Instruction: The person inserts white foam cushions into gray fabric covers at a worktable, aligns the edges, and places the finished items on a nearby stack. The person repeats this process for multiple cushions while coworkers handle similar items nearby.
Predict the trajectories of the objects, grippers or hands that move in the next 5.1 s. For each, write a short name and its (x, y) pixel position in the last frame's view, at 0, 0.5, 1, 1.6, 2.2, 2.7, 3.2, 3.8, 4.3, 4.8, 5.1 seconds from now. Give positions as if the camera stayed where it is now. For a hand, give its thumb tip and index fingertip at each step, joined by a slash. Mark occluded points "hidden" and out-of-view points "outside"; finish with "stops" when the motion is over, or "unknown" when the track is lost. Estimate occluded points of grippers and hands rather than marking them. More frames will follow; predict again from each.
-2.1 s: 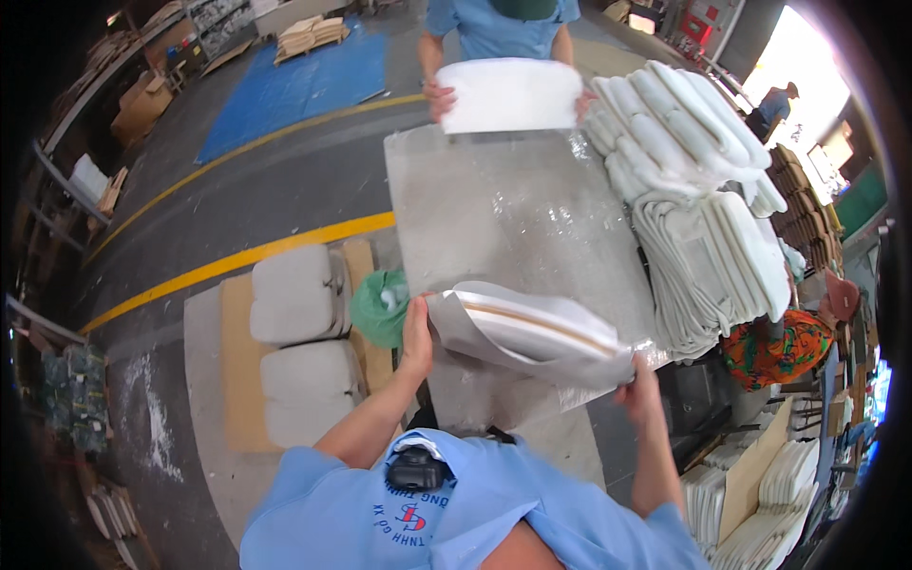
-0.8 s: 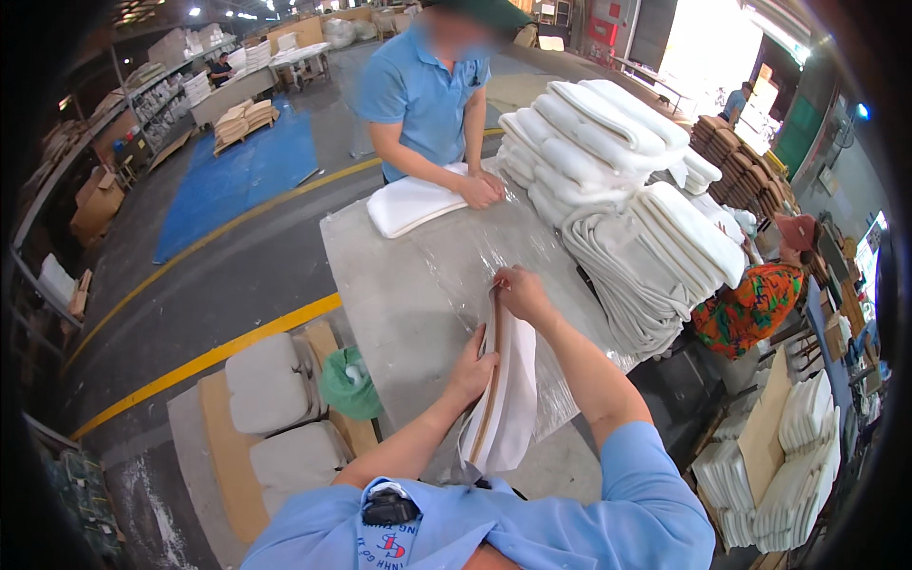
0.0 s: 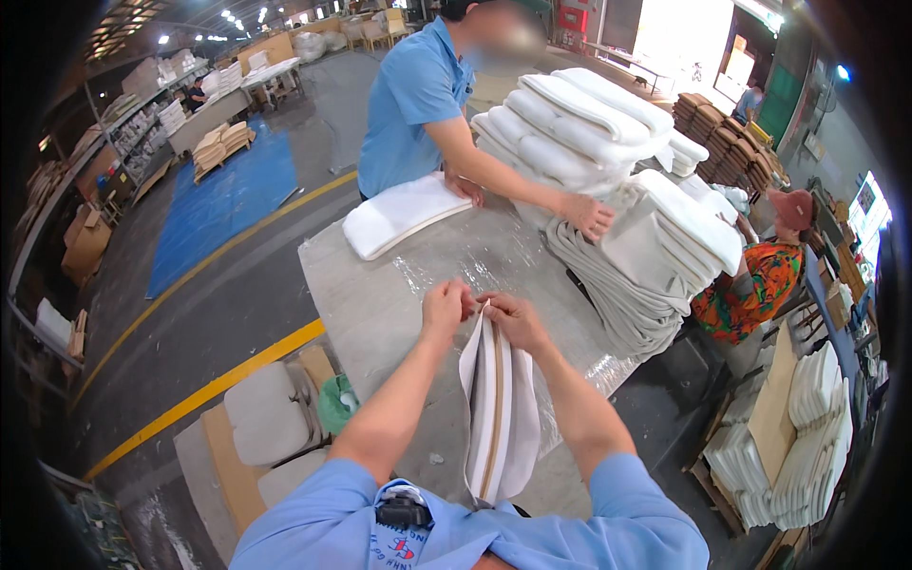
cushion in gray fabric cover: (499, 403) (486, 411) (482, 418) (475, 416) (472, 397) (483, 396) stops
left hand: (462, 276)/(473, 286) (534, 260)/(551, 294) (462, 330)/(479, 335) (460, 312)/(475, 325) (462, 294)/(476, 287) (464, 318)/(466, 304) (457, 298)/(470, 295) (472, 263)/(484, 267) (481, 264)/(489, 263) (488, 263)/(493, 270) (482, 252)/(500, 268)
right hand: (484, 310)/(480, 309) (484, 324)/(486, 327) (492, 335)/(489, 339) (475, 343)/(472, 347) (483, 326)/(478, 320) (485, 309)/(479, 295) (502, 283)/(490, 292) (495, 249)/(477, 250) (497, 259)/(493, 253) (498, 306)/(496, 300) (485, 302)/(482, 299)

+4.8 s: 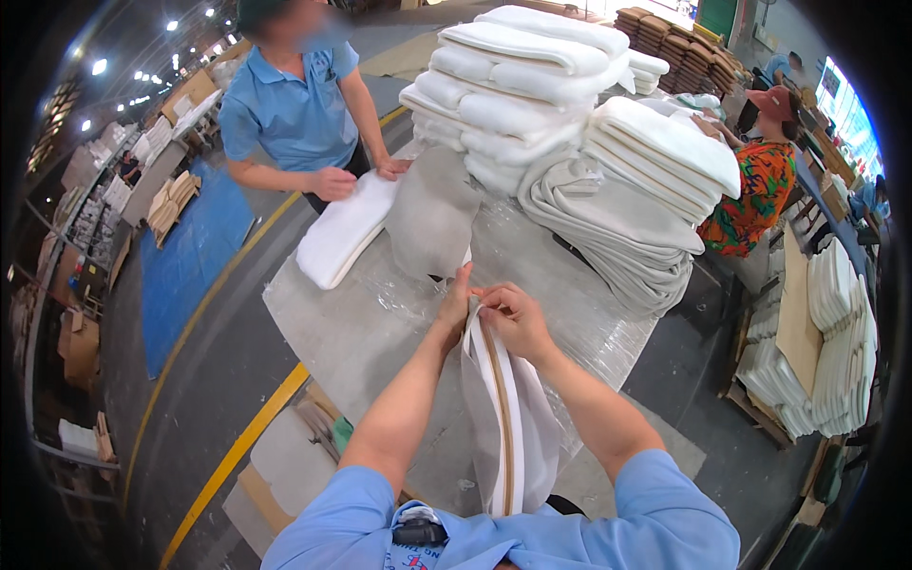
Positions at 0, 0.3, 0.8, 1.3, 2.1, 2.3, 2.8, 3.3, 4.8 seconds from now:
cushion in gray fabric cover: (507, 410) (504, 413) (503, 419) (507, 415) (459, 410) (460, 415) (456, 452) (494, 496) (545, 486)
left hand: (462, 262)/(472, 264) (451, 253)/(479, 260) (519, 243)/(543, 260) (451, 317)/(465, 312) (444, 414)/(441, 386) (393, 416)/(409, 399) (436, 414)/(451, 409) (500, 450)/(507, 451) (545, 442)/(532, 446)
right hand: (486, 313)/(482, 307) (471, 314)/(466, 311) (476, 328)/(474, 329) (494, 323)/(488, 314) (475, 426)/(463, 392) (530, 422)/(538, 369) (461, 523)/(473, 454) (513, 547)/(496, 527) (572, 462)/(555, 460)

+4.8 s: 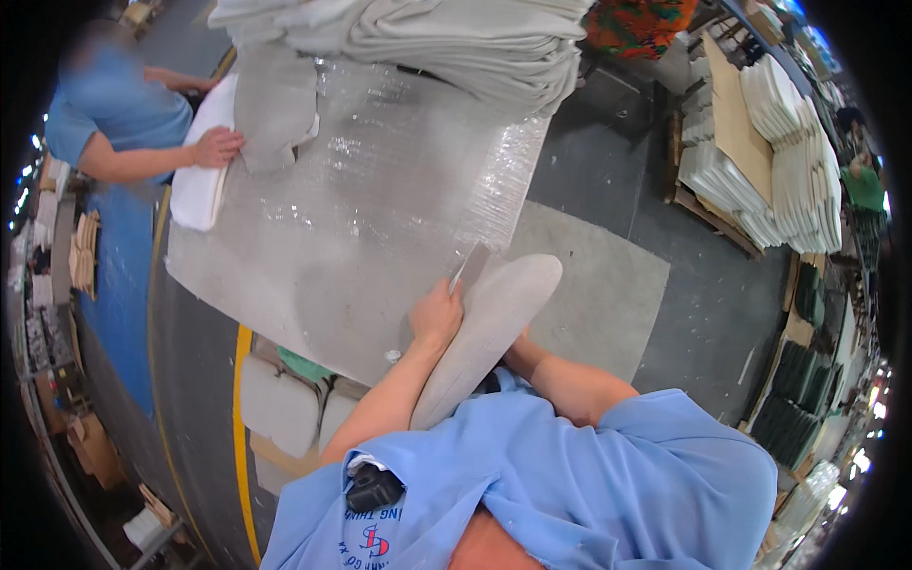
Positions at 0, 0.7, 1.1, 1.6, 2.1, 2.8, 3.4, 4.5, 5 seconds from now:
cushion in gray fabric cover: (484, 331) (486, 340) (480, 333) (486, 353) (493, 356) (302, 315) (422, 375) (439, 330) (444, 355)
left hand: (460, 282)/(451, 291) (433, 327)/(422, 340) (421, 335)/(409, 341) (409, 387)/(415, 392) (413, 389)/(417, 399) (328, 311)/(350, 297) (425, 307)/(427, 312) (415, 355)/(410, 352) (350, 416)/(347, 400)
right hand: (507, 296)/(490, 299) (507, 291)/(491, 296) (517, 278)/(500, 283) (502, 272)/(511, 264) (510, 269)/(524, 263) (414, 329)/(417, 313) (442, 319)/(443, 302) (442, 250)/(433, 225) (487, 301)/(482, 296)

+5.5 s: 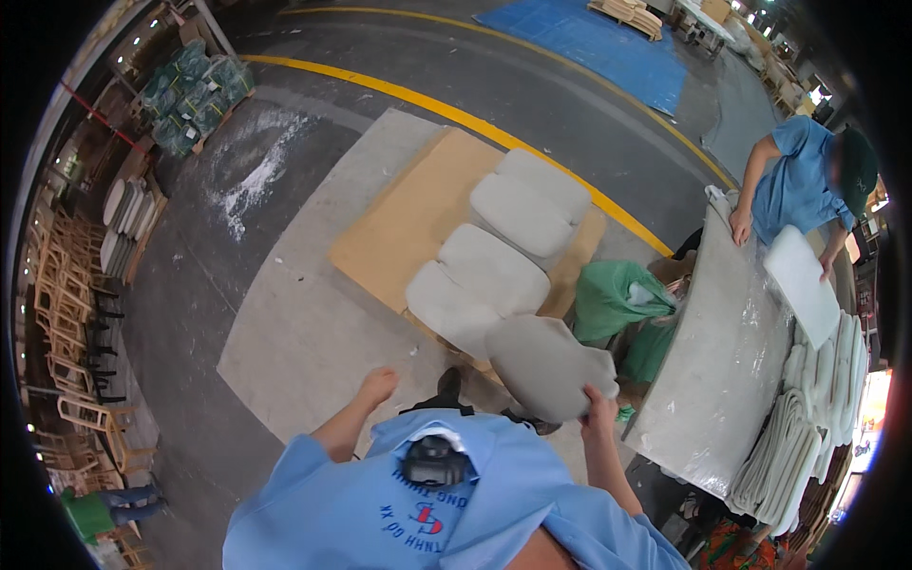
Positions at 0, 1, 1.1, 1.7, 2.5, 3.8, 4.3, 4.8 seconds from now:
cushion in gray fabric cover: (549, 366) (442, 268) (451, 268) (443, 262) (441, 250) (609, 348) stops
left hand: (399, 375)/(403, 375) (439, 322)/(418, 326) (445, 318)/(422, 325) (429, 296)/(430, 297) (425, 298)/(426, 298) (559, 397)/(552, 393) (653, 426)/(648, 418) (711, 420)/(706, 411)
right hand: (586, 384)/(596, 375) (546, 504)/(546, 506) (545, 517)/(546, 519) (538, 489)/(534, 492) (537, 489)/(536, 494) (571, 555)/(564, 553) (711, 525)/(707, 521) (757, 536)/(752, 532)

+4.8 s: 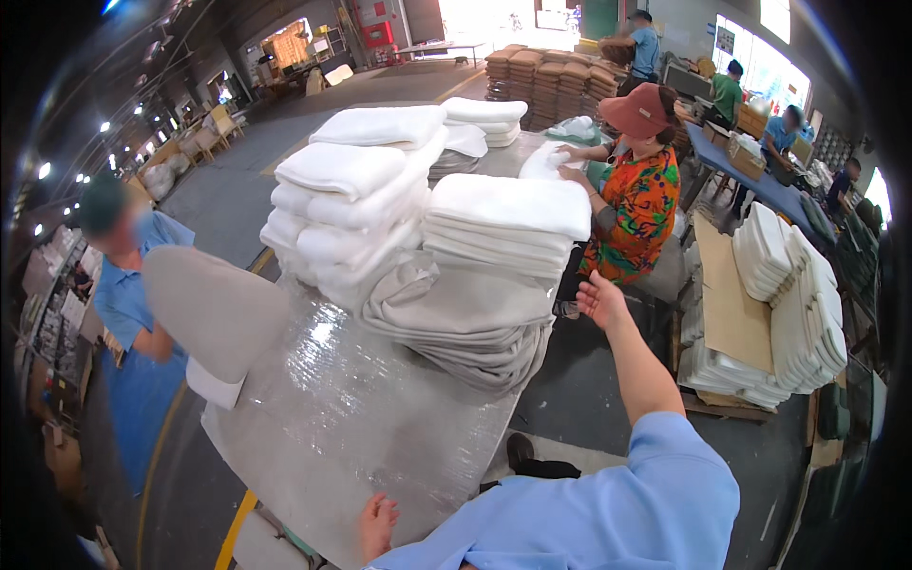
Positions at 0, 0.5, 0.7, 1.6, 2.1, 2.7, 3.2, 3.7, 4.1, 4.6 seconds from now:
white foam cushion: (510, 204) (507, 195) (503, 192) (391, 433) (352, 474) (361, 474) (369, 481) (363, 480) (352, 472) (309, 461)
left hand: (386, 500)/(384, 493) (426, 472)/(420, 467) (410, 468)/(403, 463) (326, 500)/(338, 491) (398, 547)/(404, 536) (357, 513)/(355, 515) (366, 518)/(349, 519) (316, 413)/(304, 407) (318, 415)/(307, 410) (305, 472)/(271, 440)
right hand: (590, 267)/(584, 275) (572, 196)/(571, 209) (553, 194)/(557, 201) (433, 369)/(423, 358) (326, 360)/(336, 363) (381, 455)/(384, 446) (393, 461)/(395, 453) (387, 461)/(393, 454) (382, 474)/(384, 453) (359, 454)/(342, 419)

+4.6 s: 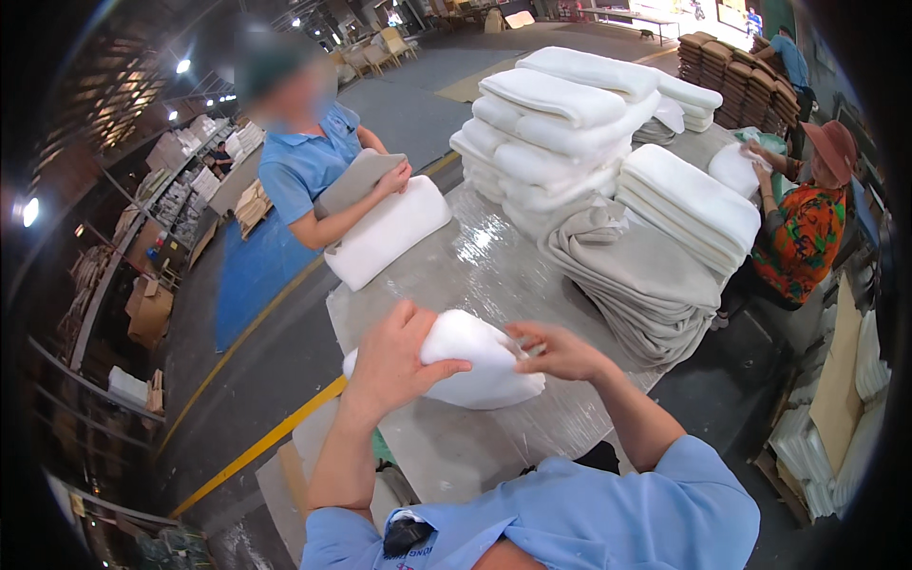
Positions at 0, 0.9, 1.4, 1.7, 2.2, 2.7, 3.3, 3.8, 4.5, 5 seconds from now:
white foam cushion: (456, 361) (451, 354) (426, 358) (418, 363) (442, 403) (470, 412) stops
left hand: (466, 366)/(441, 322) (450, 298)/(434, 276) (393, 316)/(374, 299) (390, 319)/(373, 308) (412, 336)/(415, 328) (439, 336)/(438, 324) (440, 341)/(438, 330) (442, 334)/(437, 317) (465, 369)/(448, 348) (462, 369)/(446, 348)
right hand: (515, 370)/(508, 330) (438, 244)/(443, 273) (437, 268)/(442, 285) (381, 286)/(395, 295) (424, 308)/(424, 327) (438, 325)/(447, 335) (447, 344)/(459, 345) (467, 348)/(474, 347) (486, 362)/(493, 360) (511, 389)/(516, 383)

